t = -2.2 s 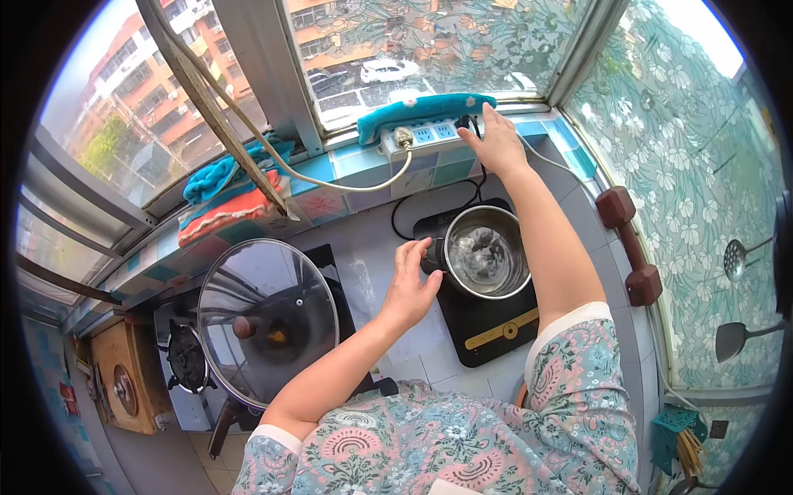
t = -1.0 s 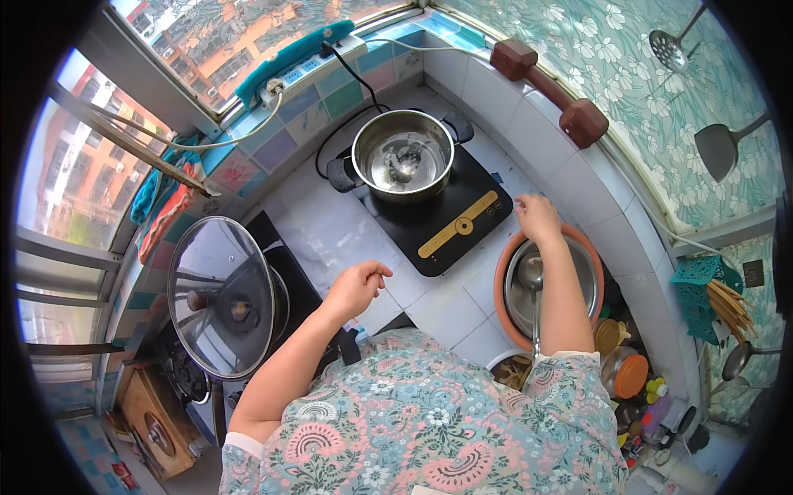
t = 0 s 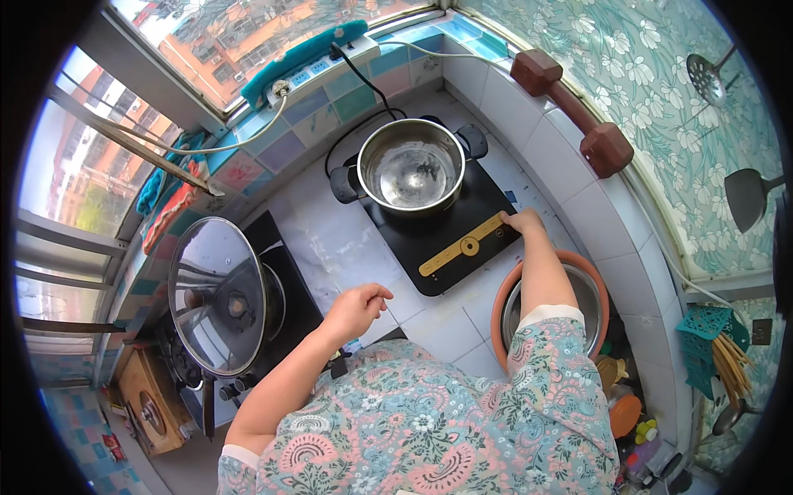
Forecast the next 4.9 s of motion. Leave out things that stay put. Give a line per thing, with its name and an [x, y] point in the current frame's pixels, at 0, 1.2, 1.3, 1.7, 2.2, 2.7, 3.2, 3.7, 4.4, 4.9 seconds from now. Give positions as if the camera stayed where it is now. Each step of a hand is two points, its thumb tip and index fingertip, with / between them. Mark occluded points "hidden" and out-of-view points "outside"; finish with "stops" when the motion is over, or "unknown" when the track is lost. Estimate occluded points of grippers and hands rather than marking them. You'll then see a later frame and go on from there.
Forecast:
small glass pot lid: [151, 412] [151, 412] [151, 412] [151, 412] [151, 412] [151, 412] [155, 407] [115, 382] [130, 379] [384, 232]
left hand: [377, 299]/[388, 298] [379, 369]/[386, 365] [372, 365]/[379, 361] [229, 329]/[229, 325] [178, 365]/[179, 361] [162, 416]/[159, 413] [153, 399]/[148, 399] [125, 386]/[122, 388] [167, 401]/[147, 383] [282, 348]/[281, 320]
right hand: [503, 215]/[524, 215] [456, 427]/[458, 424] [443, 420]/[445, 416] [297, 348]/[285, 333] [207, 376]/[191, 364] [195, 422]/[180, 416] [175, 418]/[165, 411] [139, 407]/[141, 400] [148, 393]/[142, 374] [403, 253]/[422, 237]

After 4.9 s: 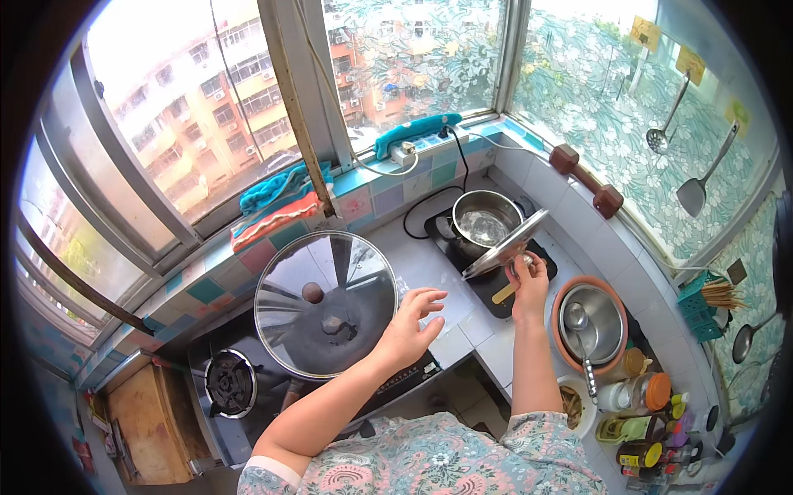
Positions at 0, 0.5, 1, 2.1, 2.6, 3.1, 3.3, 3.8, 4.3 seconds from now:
small glass pot lid: [506, 244] [492, 218] [492, 219] [483, 225] stops
left hand: [439, 321]/[442, 297] [448, 292]/[445, 279] [451, 288]/[451, 277] [267, 413]/[285, 421] outside [180, 491]/[176, 484] [160, 481]/[157, 477] [137, 469]/[131, 468] [130, 461]/[120, 453]
right hand: [517, 257]/[522, 251] [490, 210]/[491, 199] [485, 213]/[491, 195] [309, 403]/[341, 406] [209, 490]/[222, 488] [167, 474]/[160, 467] [160, 469]/[154, 463] [154, 459]/[153, 456] [122, 456]/[127, 451]

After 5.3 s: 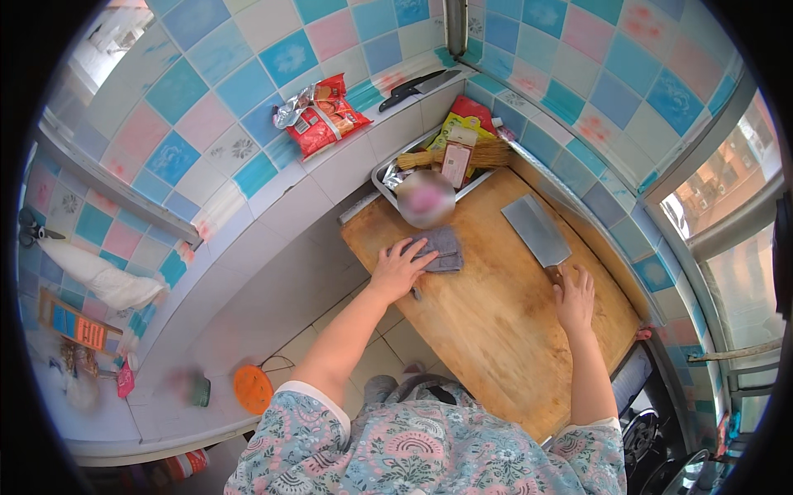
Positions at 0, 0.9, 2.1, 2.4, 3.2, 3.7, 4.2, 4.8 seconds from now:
gray cloth with hanging loop: [434, 250] [536, 339] outside outside outside outside outside outside
left hand: [417, 270]/[430, 250] [523, 325]/[532, 321] [467, 465]/[470, 470] outside outside outside outside [485, 456]/[507, 448]
right hand: [560, 290]/[564, 267] [541, 343]/[554, 320] outside outside outside unknown

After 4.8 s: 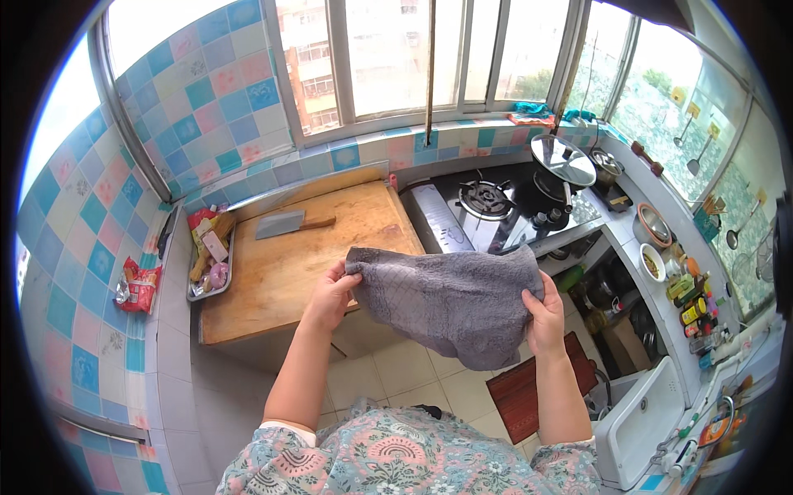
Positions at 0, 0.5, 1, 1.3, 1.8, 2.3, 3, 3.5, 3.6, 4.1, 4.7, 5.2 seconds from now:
gray cloth with hanging loop: [449, 301] [291, 316] [226, 309] [241, 277] [326, 263] [454, 382] outside outside outside hidden hidden hidden
left hand: [360, 275]/[364, 261] [249, 293]/[265, 276] [173, 272]/[183, 266] [165, 257]/[177, 250] [251, 235]/[264, 235] [428, 295]/[436, 290] outside outside outside unknown
right hand: [525, 292]/[528, 268] [289, 292]/[276, 281] [273, 296]/[273, 288] [294, 246]/[300, 246] [401, 253]/[401, 259] [492, 429]/[503, 420] outside unknown

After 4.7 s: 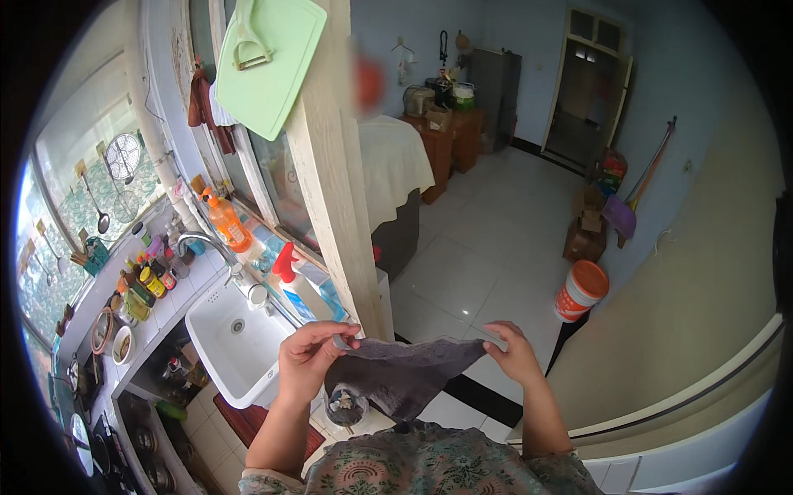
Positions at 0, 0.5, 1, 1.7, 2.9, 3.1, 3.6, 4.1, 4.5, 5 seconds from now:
gray cloth with hanging loop: [403, 371] [437, 426] outside hidden hidden hidden hidden hidden hidden hidden
left hand: [344, 343]/[348, 329] [485, 403]/[500, 402] outside unknown
right hand: [486, 345]/[486, 331] [487, 416]/[508, 404] outside unknown

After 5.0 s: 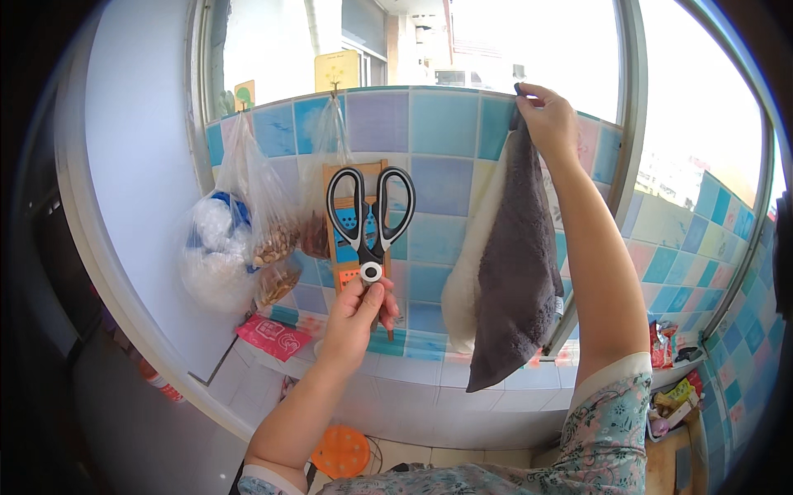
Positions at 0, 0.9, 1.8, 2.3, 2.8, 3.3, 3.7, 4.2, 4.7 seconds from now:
gray cloth with hanging loop: [515, 266] [490, 299] [473, 317] [464, 370] [485, 395] [514, 420] [536, 434] [517, 455] [511, 450]
black-handled scissors: [370, 245] [247, 144] [254, 161] stops
left hand: [375, 281]/[389, 285] [258, 156]/[270, 159] [452, 286]/[449, 273] [463, 320]/[470, 314] [480, 316]/[505, 322] [490, 353]/[507, 358] [482, 378]/[490, 377] [460, 394]/[468, 390] [453, 408]/[468, 386]
right hand: [522, 98]/[523, 86] [541, 145]/[539, 134] [547, 196]/[544, 183] [496, 376]/[519, 325] [534, 413]/[527, 412] [588, 438]/[576, 424] [620, 439]/[617, 428] [605, 474]/[610, 467] [579, 482]/[600, 460]

